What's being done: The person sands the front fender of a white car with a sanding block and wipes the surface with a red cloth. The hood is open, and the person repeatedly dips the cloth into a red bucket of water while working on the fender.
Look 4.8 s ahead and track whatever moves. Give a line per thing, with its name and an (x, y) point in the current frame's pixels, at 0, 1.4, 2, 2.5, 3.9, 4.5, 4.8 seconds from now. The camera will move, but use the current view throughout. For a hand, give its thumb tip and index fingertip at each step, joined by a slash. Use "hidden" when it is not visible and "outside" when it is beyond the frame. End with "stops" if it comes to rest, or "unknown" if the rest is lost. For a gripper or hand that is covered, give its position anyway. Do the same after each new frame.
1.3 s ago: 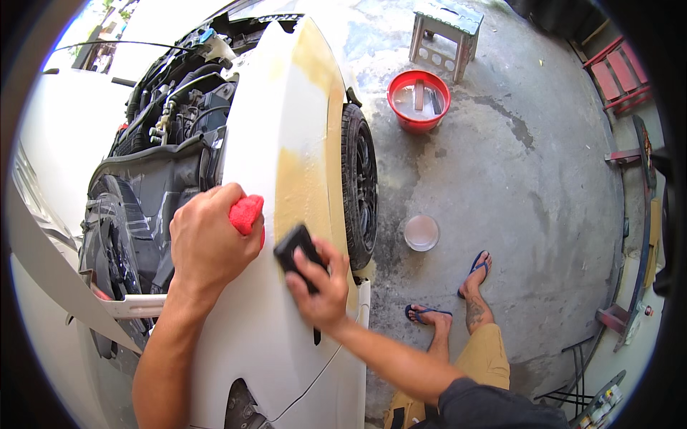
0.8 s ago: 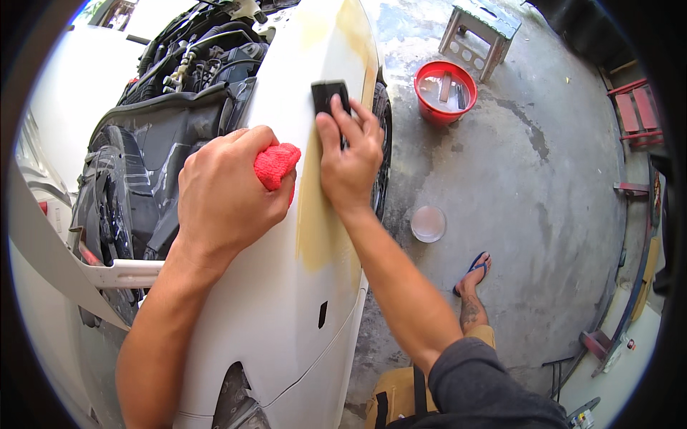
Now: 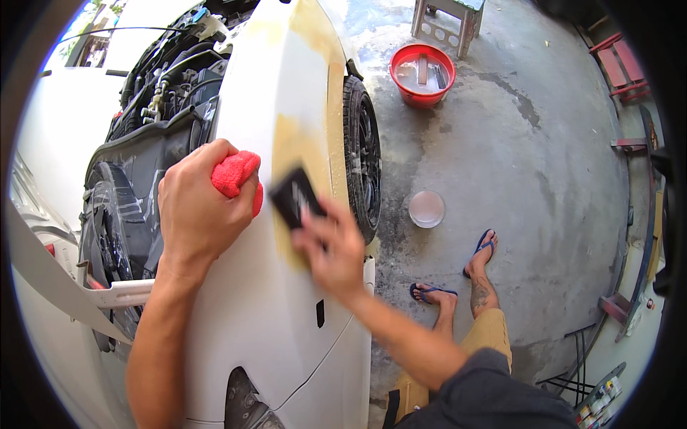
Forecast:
black sanding block: (298, 202) (307, 232) (307, 118) (313, 241) (308, 246) (297, 123) (292, 119)
red cloth: (237, 176) (264, 159) (256, 140) (256, 134) (272, 246) (248, 176) (244, 179)
left hand: (249, 171)/(234, 167) (261, 171)/(244, 163) (253, 151)/(237, 143) (255, 149)/(239, 142) (253, 245)/(255, 234) (250, 181)/(238, 167) (247, 184)/(237, 168)
right hand: (293, 228)/(299, 206) (317, 227)/(298, 200) (320, 193)/(307, 171) (323, 239)/(299, 205) (299, 242)/(307, 194) (293, 174)/(298, 140) (286, 176)/(293, 144)

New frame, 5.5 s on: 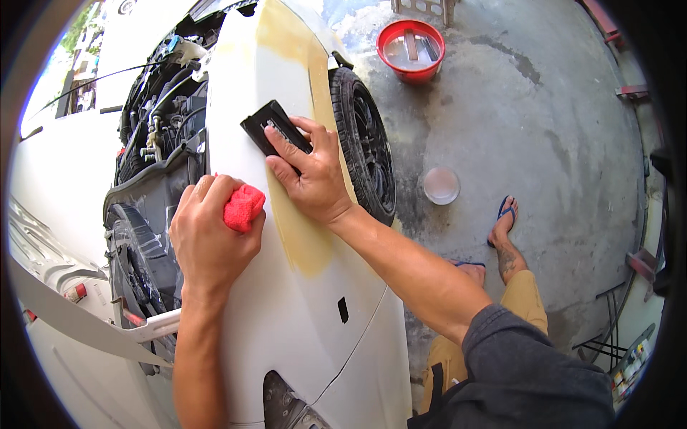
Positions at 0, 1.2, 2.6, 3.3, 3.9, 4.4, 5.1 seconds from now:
black sanding block: (276, 134) (299, 234) (286, 148) (277, 134) (288, 204) (279, 166) (277, 146)
red cloth: (244, 208) (226, 200) (223, 199) (221, 196) (216, 191) (219, 187) (207, 186)
left hand: (247, 208)/(237, 194) (236, 199)/(220, 177) (233, 193)/(210, 161) (230, 191)/(207, 160) (228, 187)/(199, 156) (231, 185)/(203, 154) (216, 182)/(180, 147)
right hand: (281, 192)/(278, 159) (290, 244)/(284, 214) (282, 199)/(279, 161) (284, 194)/(280, 158) (281, 222)/(274, 193) (278, 207)/(267, 176) (280, 194)/(270, 166)

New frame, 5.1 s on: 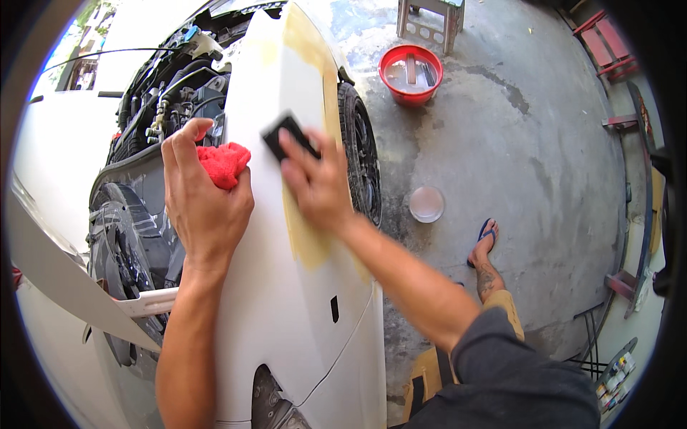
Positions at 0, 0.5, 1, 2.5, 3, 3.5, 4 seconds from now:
black sanding block: (290, 142) (295, 242) (298, 264) (297, 207) (317, 265) (314, 170) (319, 123)
right hand: (286, 188)/(282, 159) (281, 242)/(280, 215) (278, 251)/(288, 206) (288, 210)/(306, 166) (304, 266)/(309, 209) (309, 203)/(320, 159) (318, 165)/(333, 129)

